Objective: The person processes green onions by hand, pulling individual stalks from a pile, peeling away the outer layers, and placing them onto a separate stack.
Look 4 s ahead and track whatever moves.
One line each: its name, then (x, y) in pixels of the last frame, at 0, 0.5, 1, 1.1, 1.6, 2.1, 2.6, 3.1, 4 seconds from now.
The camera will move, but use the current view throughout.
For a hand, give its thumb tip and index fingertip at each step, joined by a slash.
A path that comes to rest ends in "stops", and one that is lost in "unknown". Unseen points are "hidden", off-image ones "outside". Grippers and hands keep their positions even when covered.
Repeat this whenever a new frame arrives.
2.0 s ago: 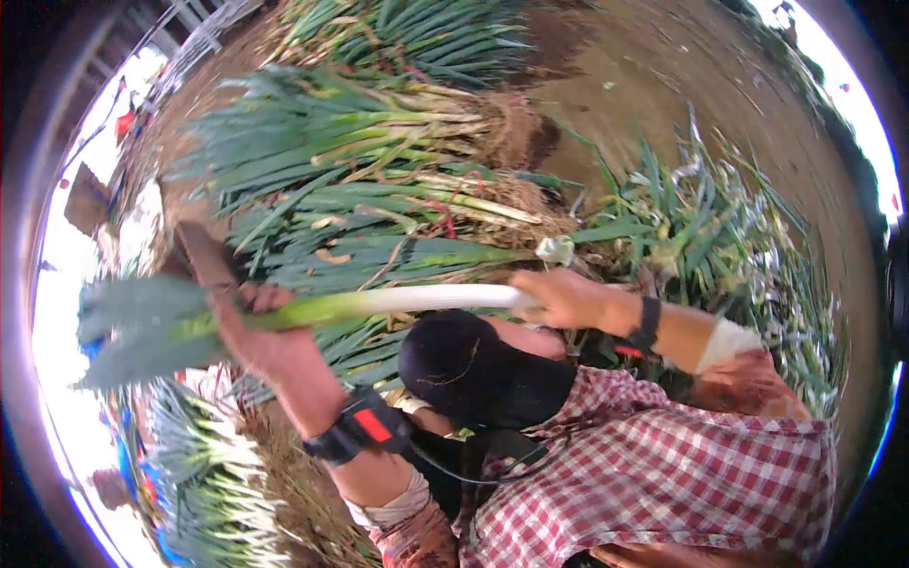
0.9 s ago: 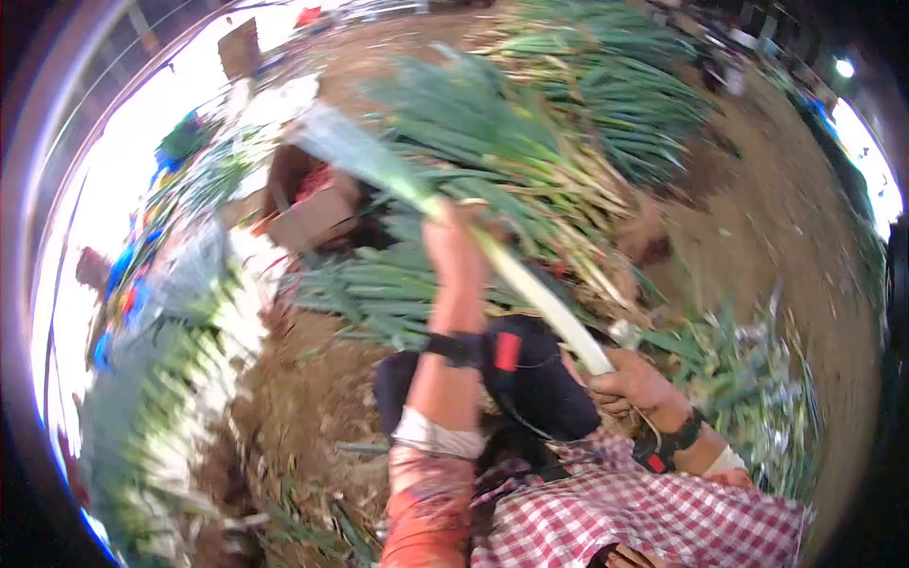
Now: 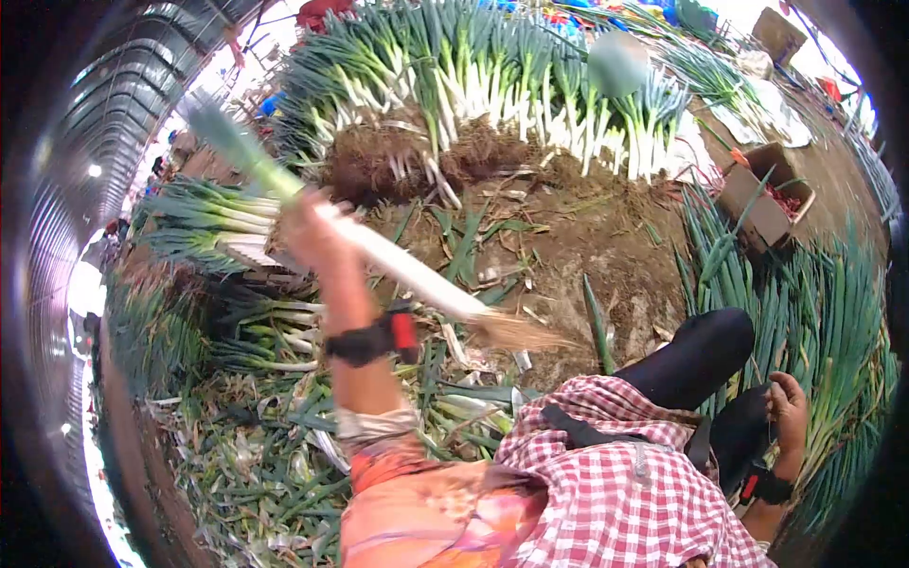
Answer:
green onion with long broad leaves: (746, 440) (746, 440) (746, 440) (746, 440) (737, 441) (791, 430) (826, 390) (838, 345) (807, 370)
narrow blue-green outer onion leaf: hidden hidden hidden hidden hidden hidden hidden (865, 348) (768, 522)
left hand: (311, 199)/(308, 200) (470, 240)/(468, 237) (841, 312)/(838, 312) (835, 323)/(832, 323) (819, 332)/(816, 331) (819, 362)/(817, 359) (845, 373)/(846, 364) (846, 349)/(845, 345) (845, 320)/(838, 311)
right hand: (775, 386)/(772, 377) (789, 437)/(784, 440) (718, 478)/(712, 488) (715, 472)/(709, 482) (715, 479)/(721, 482) (784, 441)/(771, 448) (815, 416)/(815, 420) (829, 371)/(830, 372) (711, 564)/(709, 566)

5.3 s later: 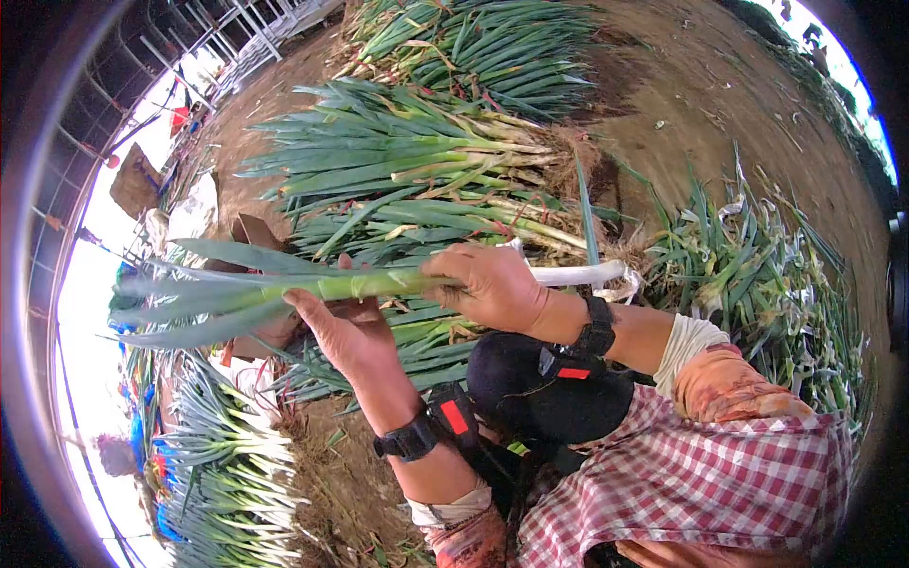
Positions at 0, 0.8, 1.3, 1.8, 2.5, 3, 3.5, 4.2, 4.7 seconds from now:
green onion with long broad leaves: (398, 281) (384, 304) (366, 357) (388, 323) (446, 312) (476, 309) (481, 303) (352, 219) (179, 395)
outer onion leaf with pale sheath: hidden (374, 237) (654, 191) (708, 251) (708, 251) (708, 251) (708, 251) hidden hidden
left hand: (286, 297)/(311, 267) (285, 304)/(307, 257) (206, 418)/(231, 384) (227, 392)/(260, 374) (290, 320)/(329, 307) (348, 286)/(384, 281) (345, 279)/(384, 280) (447, 255)/(449, 259) (186, 382)/(195, 383)
right hand: (432, 297)/(433, 272) (444, 258)/(451, 253) (674, 212)/(678, 215) (535, 276)/(527, 260) (635, 250)/(637, 234) (617, 306)/(620, 296) (653, 282)/(657, 262) (526, 337)/(520, 310) (560, 300)/(564, 293)

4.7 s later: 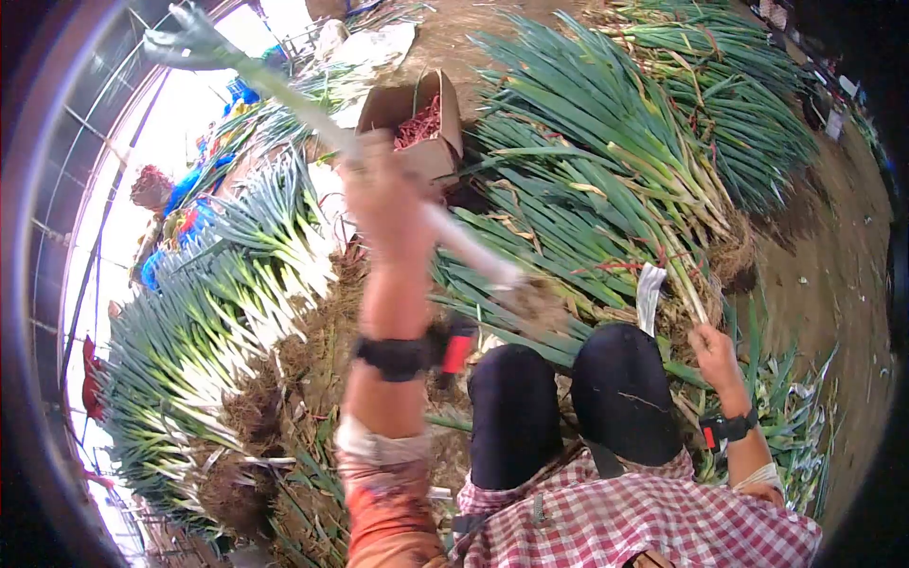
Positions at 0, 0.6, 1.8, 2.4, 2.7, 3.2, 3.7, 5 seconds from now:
slender curved green onion: hidden hidden (712, 291) (743, 278) (705, 248) (690, 247) (674, 241) (673, 221)
bent green outer onion leaf: hidden hidden hidden (709, 195) (694, 181) (686, 177) (702, 200) (779, 371)
left hand: (374, 141)/(377, 151) (407, 247)/(412, 241) (678, 238)/(672, 243) (723, 223)/(723, 207) (711, 218)/(702, 210) (693, 223)/(681, 217) (666, 210)/(657, 206) (656, 197)/(651, 204)
right hand: (691, 341)/(695, 339) (653, 400)/(654, 404) (734, 312)/(733, 317) (764, 315)/(745, 330) (729, 291)/(722, 289) (696, 260)/(695, 247) (700, 301)/(700, 292) (687, 245)/(692, 242)

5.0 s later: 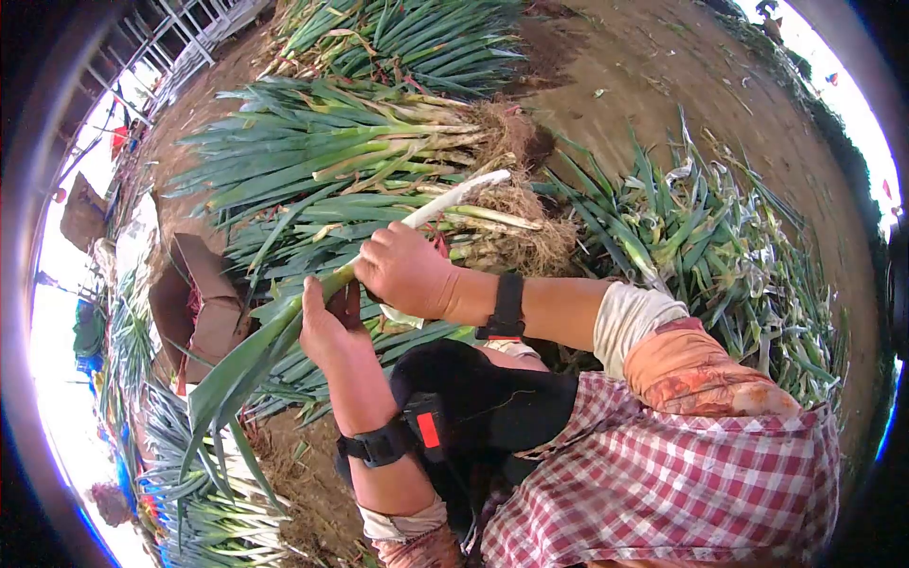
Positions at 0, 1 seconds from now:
left hand: (310, 277)/(320, 276) (284, 290)/(287, 289)
right hand: (378, 278)/(379, 271) (556, 276)/(557, 259)

